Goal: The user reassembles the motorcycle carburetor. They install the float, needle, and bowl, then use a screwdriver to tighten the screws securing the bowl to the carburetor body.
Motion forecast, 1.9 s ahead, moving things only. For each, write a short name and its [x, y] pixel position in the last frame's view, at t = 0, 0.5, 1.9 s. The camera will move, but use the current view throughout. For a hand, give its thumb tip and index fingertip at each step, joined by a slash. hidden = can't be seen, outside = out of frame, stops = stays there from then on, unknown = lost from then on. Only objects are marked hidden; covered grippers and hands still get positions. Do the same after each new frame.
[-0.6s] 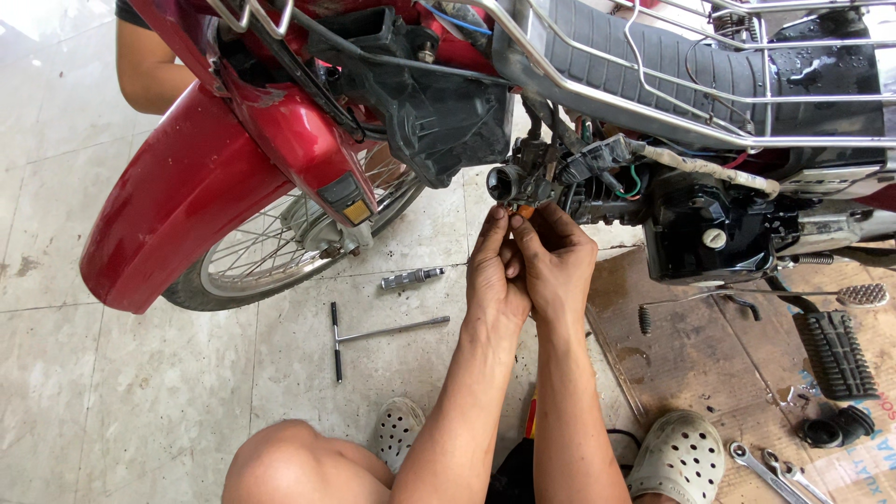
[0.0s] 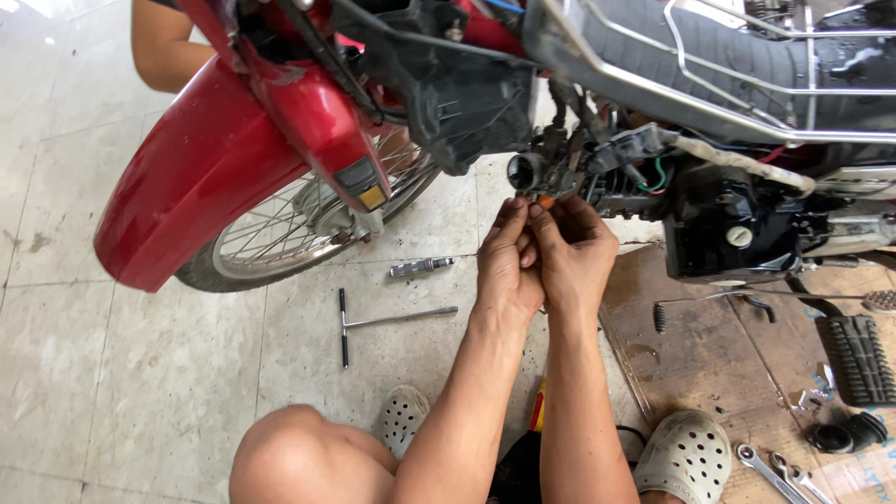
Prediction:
left hand: [520, 207]/[518, 207] [505, 207]/[500, 209] [498, 211]/[493, 204]
right hand: [529, 213]/[543, 207] [535, 212]/[550, 206] [543, 209]/[561, 194]

